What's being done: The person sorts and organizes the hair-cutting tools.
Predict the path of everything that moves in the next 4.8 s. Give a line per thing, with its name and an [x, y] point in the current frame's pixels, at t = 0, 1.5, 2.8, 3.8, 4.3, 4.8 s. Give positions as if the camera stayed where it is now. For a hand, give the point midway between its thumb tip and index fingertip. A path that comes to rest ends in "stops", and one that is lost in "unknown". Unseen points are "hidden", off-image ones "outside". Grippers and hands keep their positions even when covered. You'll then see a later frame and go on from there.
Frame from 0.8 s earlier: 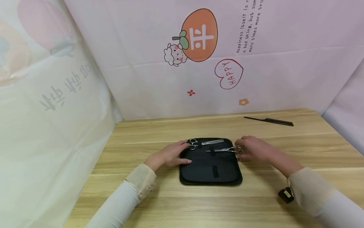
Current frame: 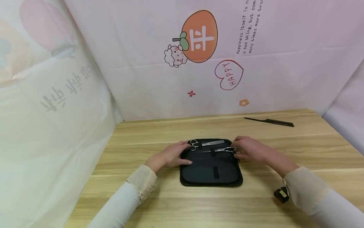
silver straight-blade scissors: [223, 150] [216, 151] [210, 153] stops
right hand: [236, 152] [232, 153] [221, 155] stops

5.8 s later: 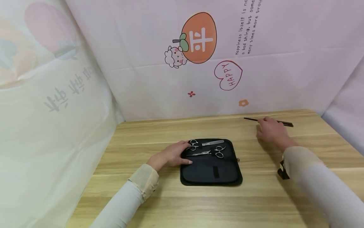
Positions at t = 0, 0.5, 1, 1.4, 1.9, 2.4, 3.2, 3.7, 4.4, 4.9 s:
black tail comb: [269, 121] [270, 121] [262, 129] [259, 131] [259, 135] [243, 139] [224, 151] [215, 154] [215, 158] [208, 159]
left hand: [196, 153] [196, 153] [195, 153] [195, 153] [195, 153] [196, 153] [201, 150] [211, 156] [211, 159] [197, 161]
right hand: [263, 126] [274, 125] [271, 134] [269, 137] [267, 140] [256, 146] [240, 156] [231, 159] [224, 162] [230, 161]

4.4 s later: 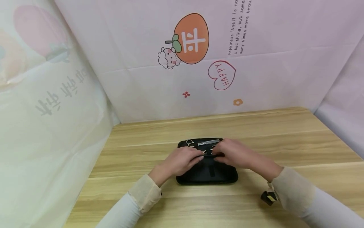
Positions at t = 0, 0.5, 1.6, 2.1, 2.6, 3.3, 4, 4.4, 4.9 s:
black tail comb: [209, 157] [202, 158] [184, 166] [185, 166] [185, 169] [190, 168] [199, 169] stops
left hand: [206, 158] [192, 161] [187, 166] [187, 166] [187, 170] [191, 170] [202, 172] [192, 169] [179, 168]
right hand: [219, 161] [225, 160] stops

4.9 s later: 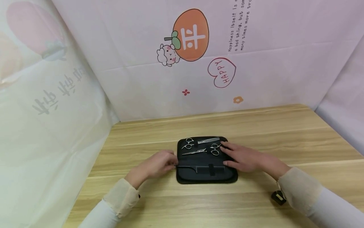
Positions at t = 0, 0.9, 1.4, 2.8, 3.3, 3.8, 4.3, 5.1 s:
black tail comb: [198, 168] [204, 167] [209, 168] [206, 170] stops
left hand: [179, 167] [185, 168] [192, 171] [183, 171] [184, 170] [185, 153] [184, 142] [183, 139]
right hand: [225, 155] [227, 153] [226, 155] [224, 155] [227, 151] [225, 140] [225, 139] [226, 136]

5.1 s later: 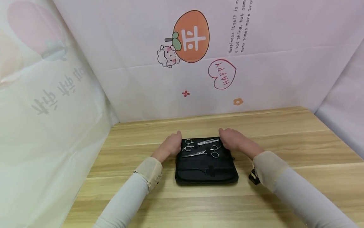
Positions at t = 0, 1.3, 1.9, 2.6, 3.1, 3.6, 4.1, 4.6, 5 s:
left hand: [183, 140] [189, 140] [189, 141] [185, 143] [183, 141] [181, 137] [181, 140] [182, 149] [182, 157]
right hand: [226, 138] [225, 138] [225, 138] [225, 139] [225, 138] [225, 133] [227, 136] [231, 146] [233, 158]

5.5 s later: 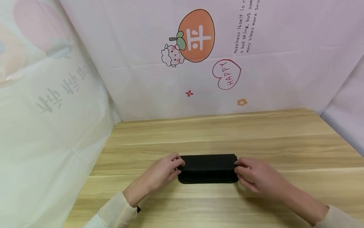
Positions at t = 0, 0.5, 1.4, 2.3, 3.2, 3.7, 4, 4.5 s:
left hand: [187, 170] [188, 180] [196, 179] [219, 176] [221, 175] stops
right hand: [239, 174] [241, 187] [238, 176] [237, 158] [246, 165] [251, 174] [250, 180] [248, 185]

